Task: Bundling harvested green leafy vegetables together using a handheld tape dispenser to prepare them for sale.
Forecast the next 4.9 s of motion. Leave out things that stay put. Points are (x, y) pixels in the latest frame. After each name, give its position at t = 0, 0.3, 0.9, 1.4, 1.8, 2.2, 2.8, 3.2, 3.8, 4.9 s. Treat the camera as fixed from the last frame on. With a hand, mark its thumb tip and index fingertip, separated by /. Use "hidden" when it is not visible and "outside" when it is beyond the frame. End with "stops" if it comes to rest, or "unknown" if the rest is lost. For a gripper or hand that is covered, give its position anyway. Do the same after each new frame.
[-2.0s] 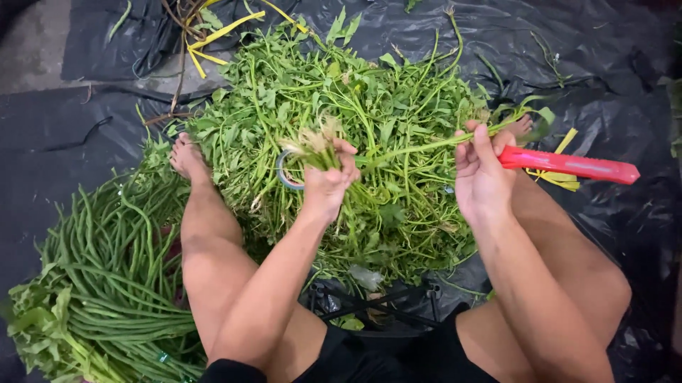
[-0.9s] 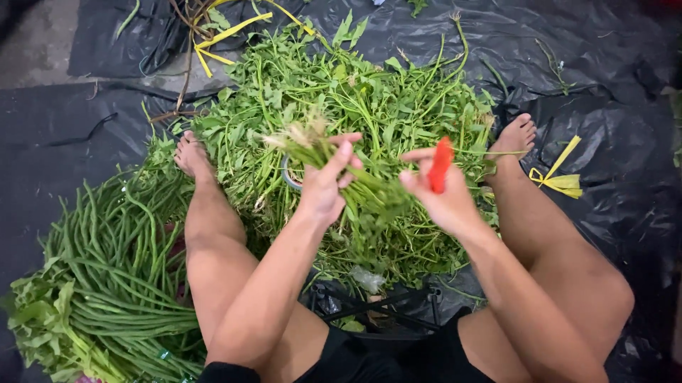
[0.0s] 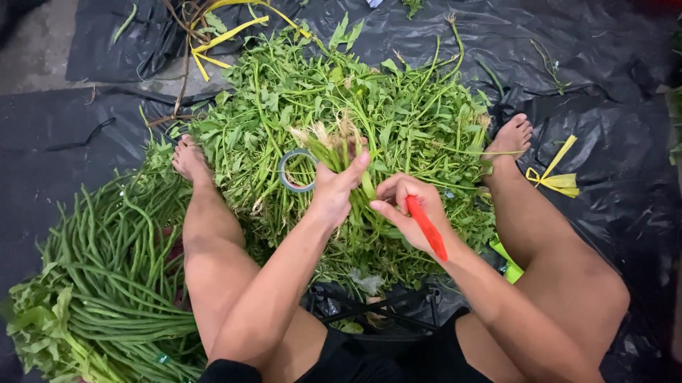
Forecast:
bunch of leafy green stems: (347, 170) (353, 179) (312, 178) (296, 170) (304, 168) (319, 166) (377, 190) (375, 193) (396, 179) (359, 189)
red utility knife: (426, 227) (400, 198) (432, 148) (398, 174) (412, 150) (470, 150) (416, 179) (381, 184) (442, 157) (485, 150)
left hand: (378, 155)/(370, 150) (371, 152)/(370, 156) (298, 124)/(309, 133) (301, 129)/(297, 124) (315, 141)/(312, 131) (332, 143)/(323, 131) (393, 156)/(401, 162) (379, 158)/(403, 176) (391, 183)/(389, 172) (379, 177)/(399, 164)
right hand: (372, 204)/(404, 215) (373, 201)/(396, 212) (401, 159)/(389, 178) (395, 193)/(394, 190) (403, 173)/(400, 176) (435, 166)/(432, 155) (398, 174)/(398, 182) (393, 195)/(393, 193) (386, 186)/(419, 188) (409, 167)/(439, 186)

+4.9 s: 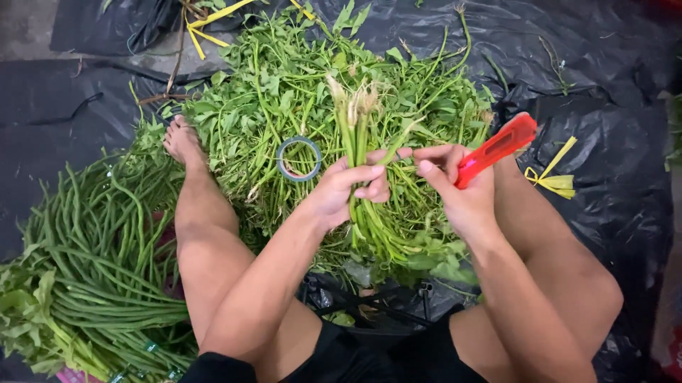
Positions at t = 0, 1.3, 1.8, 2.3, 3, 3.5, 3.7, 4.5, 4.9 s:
bunch of leafy green stems: (362, 183) (350, 176) (344, 173) (372, 172) (370, 170) (370, 173) (369, 170) (367, 166) (353, 165)
red utility knife: (496, 149) (506, 137) (472, 136) (463, 146) (477, 147) (481, 152) (484, 144) (469, 163) (486, 158)
left hand: (384, 171)/(404, 158) (372, 172)/(356, 188) (366, 160)/(352, 174) (397, 181)/(386, 190) (395, 176)/(391, 183) (393, 183)/(393, 186) (396, 181)/(391, 187) (392, 174)/(388, 180) (382, 165)/(379, 171)
right hand: (416, 162)/(446, 183) (450, 146)/(468, 160) (434, 155)/(448, 161) (402, 176)/(428, 178) (408, 174)/(433, 178) (411, 172)/(435, 179) (409, 171)/(437, 175) (415, 166)/(445, 179) (428, 157)/(453, 173)

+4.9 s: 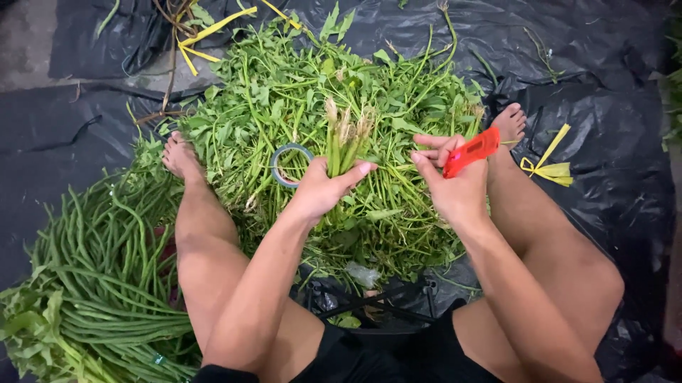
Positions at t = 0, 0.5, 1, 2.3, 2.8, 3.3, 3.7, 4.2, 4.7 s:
bunch of leafy green stems: (343, 168) (239, 150) (196, 145) (326, 154) (294, 149) (306, 155) (324, 162) (310, 169) (298, 163)
red utility knife: (472, 152) (453, 158) (347, 165) (446, 154) (436, 137) (462, 148) (479, 141) (533, 116) (547, 116)
green tape roll: (292, 165) (292, 165) (292, 165) (386, 159) (346, 132) (355, 151) (371, 147) (430, 131) (436, 127)
left hand: (371, 166)/(369, 173) (262, 127)/(276, 136) (211, 118)/(224, 128) (363, 167)/(348, 150) (327, 137)/(320, 132) (336, 149)/(334, 141) (354, 138)/(339, 156) (235, 110)/(262, 100) (213, 105)/(238, 96)
right hand: (416, 155)/(441, 170) (417, 152)/(404, 155) (334, 182)/(326, 178) (405, 153)/(420, 149) (405, 142)/(414, 151) (400, 158)/(424, 174) (403, 160)/(427, 172) (455, 124)/(467, 147) (468, 119)/(477, 143)

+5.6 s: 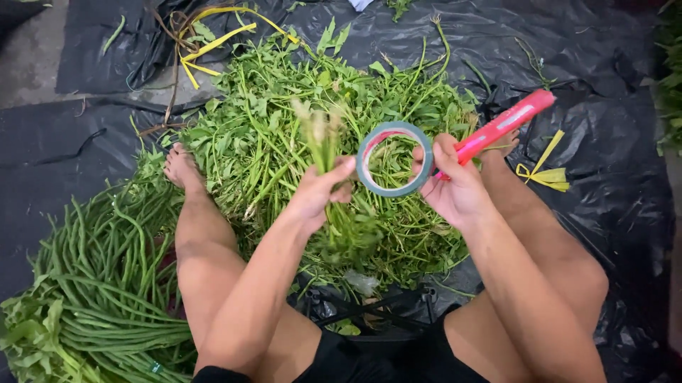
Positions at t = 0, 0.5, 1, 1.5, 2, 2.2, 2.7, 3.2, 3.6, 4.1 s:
bunch of leafy green stems: (329, 181) (318, 173) (311, 173) (315, 176) (334, 181) (334, 182) (335, 181) (330, 179) (332, 179) (328, 190)
red utility knife: (497, 130) (484, 131) (481, 130) (482, 131) (469, 136) (473, 134) (478, 132) (479, 132) (472, 131) (438, 137)
green tape roll: (394, 160) (398, 162) (398, 164) (398, 164) (390, 169) (393, 164) (396, 161) (398, 158) (393, 154) (366, 155)
left hand: (356, 156)/(349, 159) (341, 155)/(347, 138) (321, 152)/(328, 176) (334, 161)/(328, 173) (365, 190)/(362, 173) (352, 186)/(357, 165) (356, 167)/(366, 159) (353, 165)/(361, 155) (369, 186)/(360, 158) (342, 154)/(340, 154)
right hand: (435, 148)/(448, 161) (418, 153)/(434, 166) (417, 155)/(431, 168) (417, 154)/(430, 167) (407, 158)/(420, 171) (411, 156)/(423, 167) (414, 153)/(428, 168) (416, 152)/(429, 166) (414, 151)/(425, 167) (394, 160)/(408, 177)

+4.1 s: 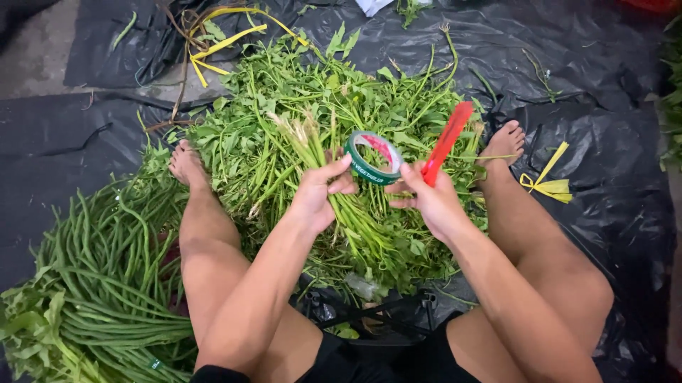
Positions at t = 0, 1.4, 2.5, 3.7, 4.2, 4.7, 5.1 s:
bunch of leafy green stems: (336, 191) (322, 167) (343, 193) (322, 168) (316, 163) stops
red utility knife: (447, 143) (380, 258) (404, 252) (401, 251) (393, 249) (381, 255) (363, 258)
green tape roll: (374, 157) (364, 176) (374, 185) (365, 176) (353, 171) (348, 161) (338, 158)
left hand: (351, 156)/(349, 156) (354, 158)/(350, 144) (358, 169)/(365, 169) (351, 167)/(352, 153) (345, 155)/(340, 150) (341, 161)/(329, 166) (346, 167)/(323, 172)
right hand: (402, 164)/(414, 181) (371, 206)/(395, 217) (388, 201)/(380, 182) (389, 202)/(380, 184) (383, 204)/(375, 180) (375, 209)/(365, 185) (362, 215)/(350, 192)

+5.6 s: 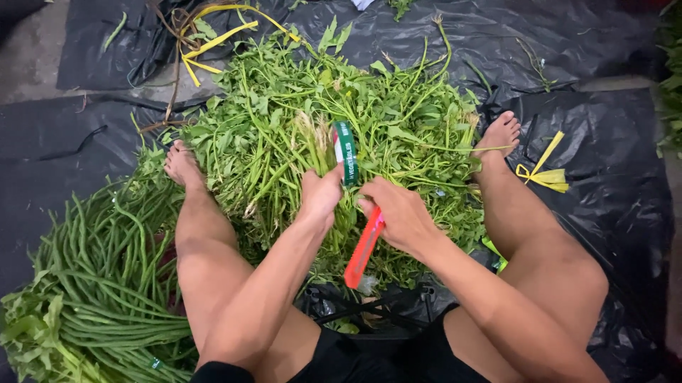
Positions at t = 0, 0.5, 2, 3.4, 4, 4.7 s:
bunch of leafy green stems: (320, 160) (348, 170) (333, 167) stops
red utility knife: (364, 247) (378, 227) (393, 248) (398, 238) (402, 240) (395, 235)
green tape roll: (345, 153) (374, 164) (378, 189) stops
left hand: (350, 163)/(321, 172) (384, 171)/(371, 183) (371, 190)/(368, 164) (356, 191)/(350, 168) (371, 189)/(363, 163) (367, 191)/(360, 165)
right hand: (360, 204)/(360, 195) (371, 187)/(381, 175) (379, 198)/(392, 194) (377, 189)/(402, 188) (382, 187)/(407, 200) (380, 187)/(400, 190)

